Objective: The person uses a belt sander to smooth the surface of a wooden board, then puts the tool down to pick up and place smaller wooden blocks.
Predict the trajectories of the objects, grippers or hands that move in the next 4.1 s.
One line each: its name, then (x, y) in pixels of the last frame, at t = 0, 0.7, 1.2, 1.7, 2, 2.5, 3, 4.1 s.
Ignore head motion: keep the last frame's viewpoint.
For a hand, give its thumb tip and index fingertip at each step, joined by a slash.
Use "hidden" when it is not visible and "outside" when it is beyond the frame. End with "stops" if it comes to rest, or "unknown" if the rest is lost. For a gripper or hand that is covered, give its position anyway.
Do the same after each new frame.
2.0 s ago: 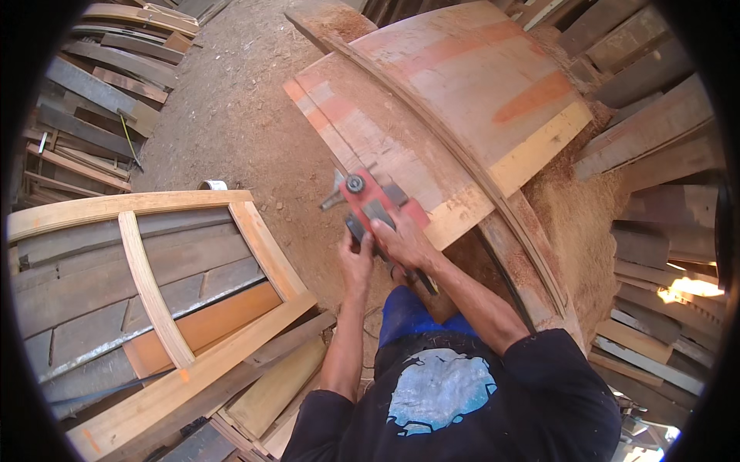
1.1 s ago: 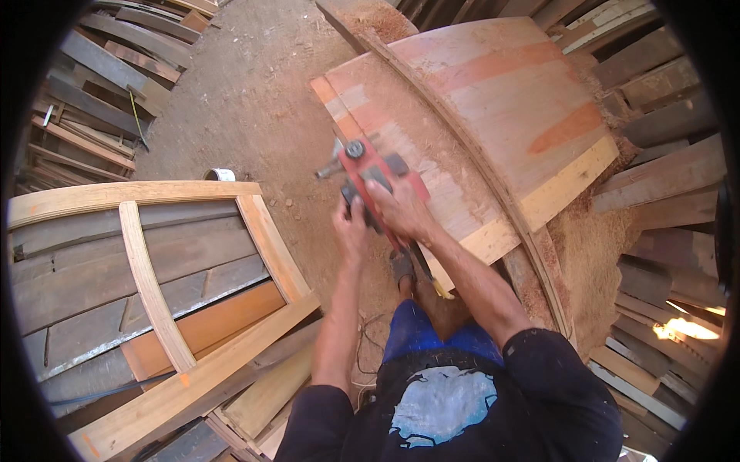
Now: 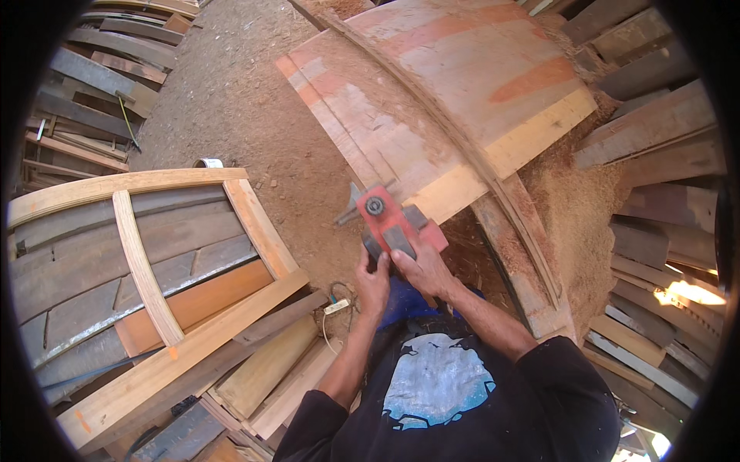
red electric hand planer: (392, 226) (372, 200) (393, 233) (334, 145) (310, 110) (382, 213) (387, 222) (305, 111)
left hand: (385, 253)/(377, 239) (364, 218)/(358, 207) (386, 255)/(375, 240) (320, 164)/(321, 155) (296, 122)/(300, 119) (375, 238)/(364, 223) (379, 245)/(364, 233) (297, 127)/(297, 125)
right hand: (393, 254)/(398, 245) (369, 213)/(376, 212) (395, 258)/(402, 251) (324, 151)/(341, 157) (297, 103)/(307, 116) (380, 235)/(385, 228) (385, 247)/(396, 245) (288, 104)/(303, 123)

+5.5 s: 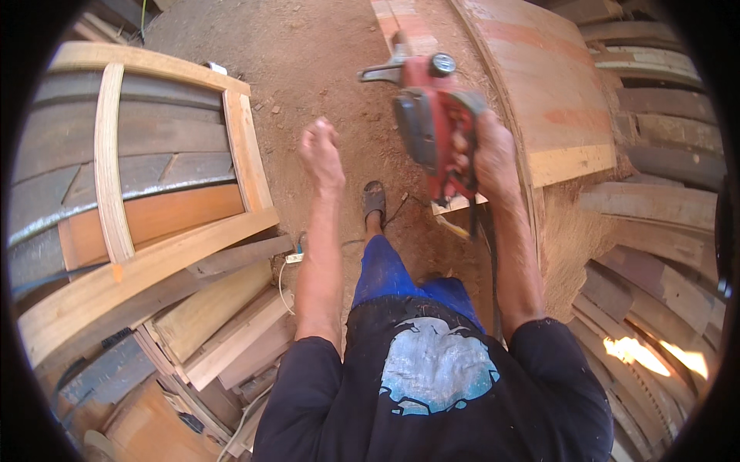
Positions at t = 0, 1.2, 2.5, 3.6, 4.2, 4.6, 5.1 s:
red electric hand planer: (437, 121) (439, 214) (427, 204) (415, 135) (416, 173) (396, 89) (370, 5)
left hand: (324, 120)/(331, 125) (414, 248)/(383, 222) (414, 235)/(394, 213) (395, 155)/(389, 140) (400, 198)/(386, 181) (379, 113)/(363, 105) (354, 17)/(345, 17)
right hand: (484, 107)/(455, 130) (459, 238)/(447, 241) (434, 235)/(429, 221) (415, 145)/(414, 144) (419, 195)/(420, 195) (394, 92)/(400, 110) outside/(365, 5)

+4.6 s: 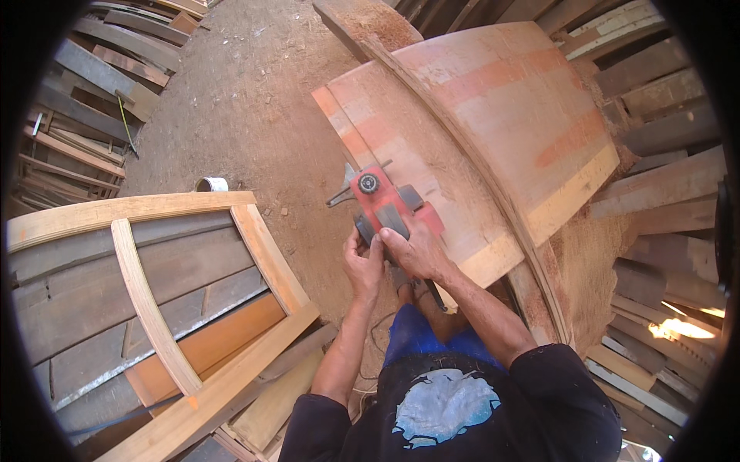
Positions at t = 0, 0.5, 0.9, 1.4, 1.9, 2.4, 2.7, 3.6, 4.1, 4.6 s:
red electric hand planer: (386, 209) (333, 122) (337, 125) (383, 199) (330, 120) (343, 141) (339, 132) (364, 175) (322, 105) (363, 161)
left hand: (378, 235)/(362, 224) (323, 137)/(315, 136) (329, 143)/(322, 143) (378, 228)/(359, 219) (323, 137)/(315, 137) (335, 168)/(325, 164) (331, 158)/(322, 156) (362, 207)/(343, 199) (318, 124)/(306, 125) (370, 193)/(343, 181)
right hand: (382, 232)/(395, 233) (318, 115)/(327, 127) (324, 121)/(335, 135) (380, 222)/(391, 227) (318, 119)/(336, 130) (334, 150)/(346, 154) (329, 142)/(342, 146) (359, 190)/(371, 199) (313, 99)/(324, 110) (377, 169)/(382, 186)

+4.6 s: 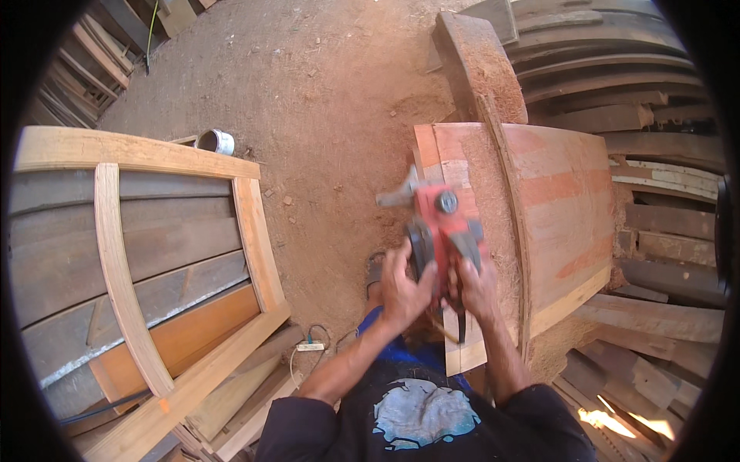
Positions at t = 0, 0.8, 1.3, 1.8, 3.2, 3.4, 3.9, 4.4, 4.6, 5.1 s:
red electric hand planer: (443, 233) (428, 181) (416, 140) (445, 332) (445, 377) (445, 362) (446, 319) (443, 369) (440, 344) (443, 267)
left hand: (435, 266)/(409, 240) (417, 202)/(396, 186) (401, 150)/(390, 139) (427, 352)/(409, 331) (428, 388)/(420, 373) (427, 376)/(418, 360) (426, 327)/(422, 314) (425, 379)/(416, 363) (424, 357)/(414, 338) (407, 273)/(400, 256)
right hand: (461, 256)/(452, 268) (441, 188)/(436, 209) (422, 138)/(420, 156) (450, 364)/(446, 348) (449, 408)/(448, 387) (448, 396)/(445, 375) (453, 341)/(445, 330) (447, 401)/(446, 379) (445, 378)/(442, 358) (454, 294)/(442, 289)

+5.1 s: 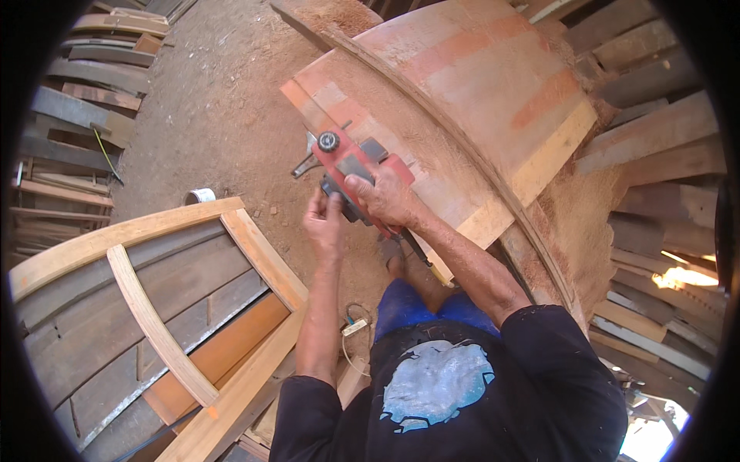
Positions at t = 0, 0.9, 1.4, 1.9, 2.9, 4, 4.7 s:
red electric hand planer: (355, 171) (425, 174) (425, 234) (455, 318) (408, 294) (431, 338) (382, 354)
left hand: (334, 195)/(327, 185) (451, 263)/(447, 270) (411, 292)/(411, 297) (434, 383)/(447, 334) (398, 291)/(398, 289) (409, 331)/(409, 334) (351, 371)/(352, 377)
right hand: (351, 181)/(362, 189) (486, 166)/(450, 163) (469, 243)/(452, 240) (463, 345)/(457, 322) (408, 330)/(403, 307) (560, 312)/(558, 314) (419, 346)/(415, 341)

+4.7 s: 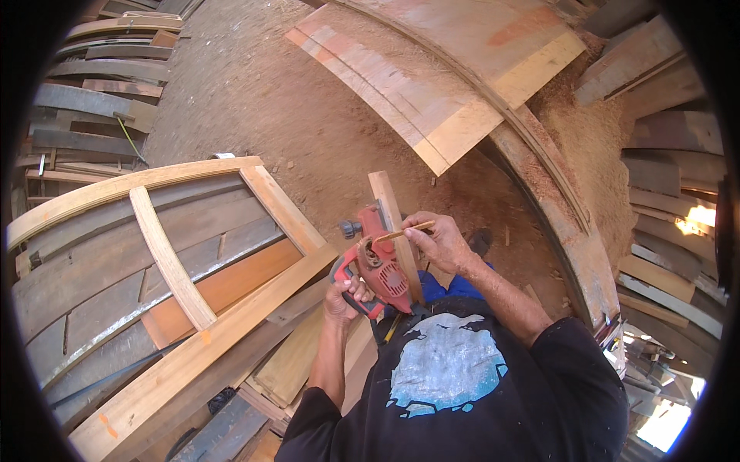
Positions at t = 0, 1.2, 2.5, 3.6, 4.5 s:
red electric hand planer: (379, 263) (389, 263) (384, 253) (453, 254) (417, 253)
small thin wooden stick: (405, 231) (435, 216) (447, 210) hidden hidden
left hand: (346, 281)/(349, 291) (358, 275)/(359, 284) (360, 265)/(360, 273) (432, 245)/(450, 237) (374, 319)/(383, 311)
right hand: (409, 232)/(406, 231) (427, 222)/(426, 226) (452, 196)/(449, 205) (444, 253)/(446, 242) (400, 261)/(410, 260)

